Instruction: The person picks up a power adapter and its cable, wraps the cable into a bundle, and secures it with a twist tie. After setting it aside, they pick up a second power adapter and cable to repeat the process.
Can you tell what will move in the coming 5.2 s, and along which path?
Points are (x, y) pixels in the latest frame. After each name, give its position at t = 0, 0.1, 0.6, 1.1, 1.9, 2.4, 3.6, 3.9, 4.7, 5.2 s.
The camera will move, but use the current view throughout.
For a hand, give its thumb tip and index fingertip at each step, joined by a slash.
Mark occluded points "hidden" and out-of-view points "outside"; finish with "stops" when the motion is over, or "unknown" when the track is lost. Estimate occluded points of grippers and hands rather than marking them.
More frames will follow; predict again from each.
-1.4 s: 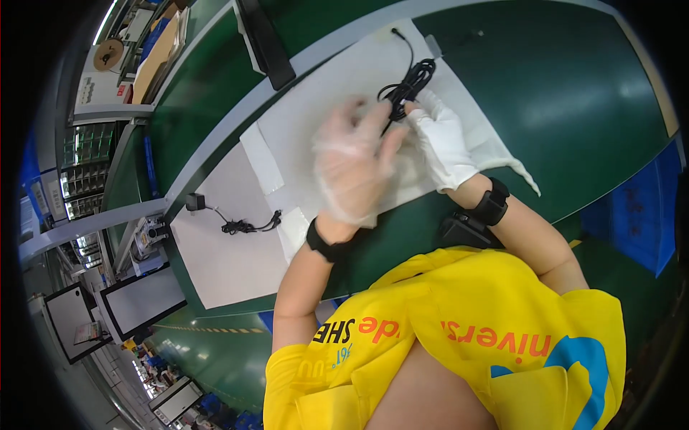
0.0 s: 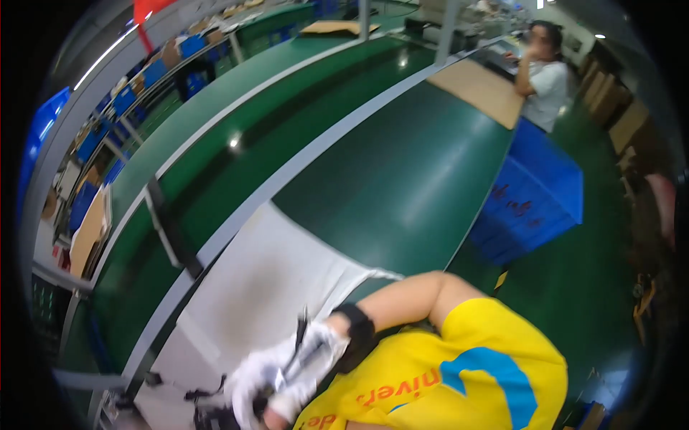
black power adapter with bundled cable: (261, 404) outside outside (255, 226) (242, 91) (244, 131) (233, 161) (233, 161) hidden hidden
black power adapter with bundled cable: (194, 393) (194, 393) (194, 393) (194, 393) (194, 393) (194, 393) (194, 393) (205, 390) (210, 379) (193, 355)
right hand: outside/(265, 427) outside (265, 408)/(245, 419) (269, 198)/(260, 218) (256, 72)/(258, 87) (269, 148)/(271, 127) (268, 152)/(272, 132) (240, 212)/(233, 193) (220, 346)/(208, 343) (146, 325)/(140, 333)

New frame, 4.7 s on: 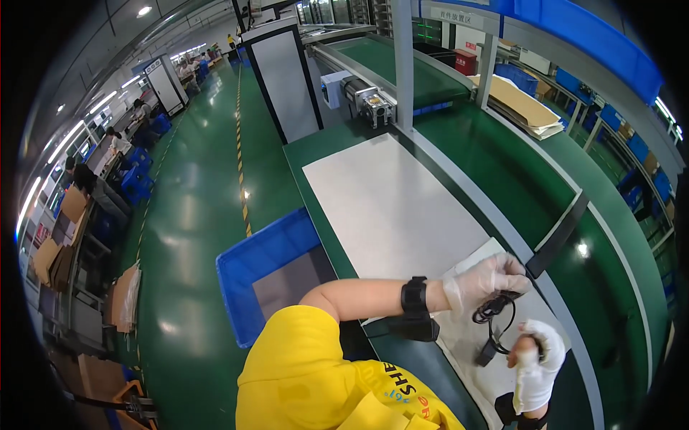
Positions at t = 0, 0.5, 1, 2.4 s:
black power adapter with bundled cable: (491, 314) (532, 322) (530, 374) (562, 372)
left hand: (526, 283)/(522, 279) (504, 322)/(492, 370) (511, 298)/(518, 287) (527, 367)/(546, 343)
right hand: (521, 339)/(526, 328) (617, 374)/(616, 364) outside (475, 418)/(471, 404)

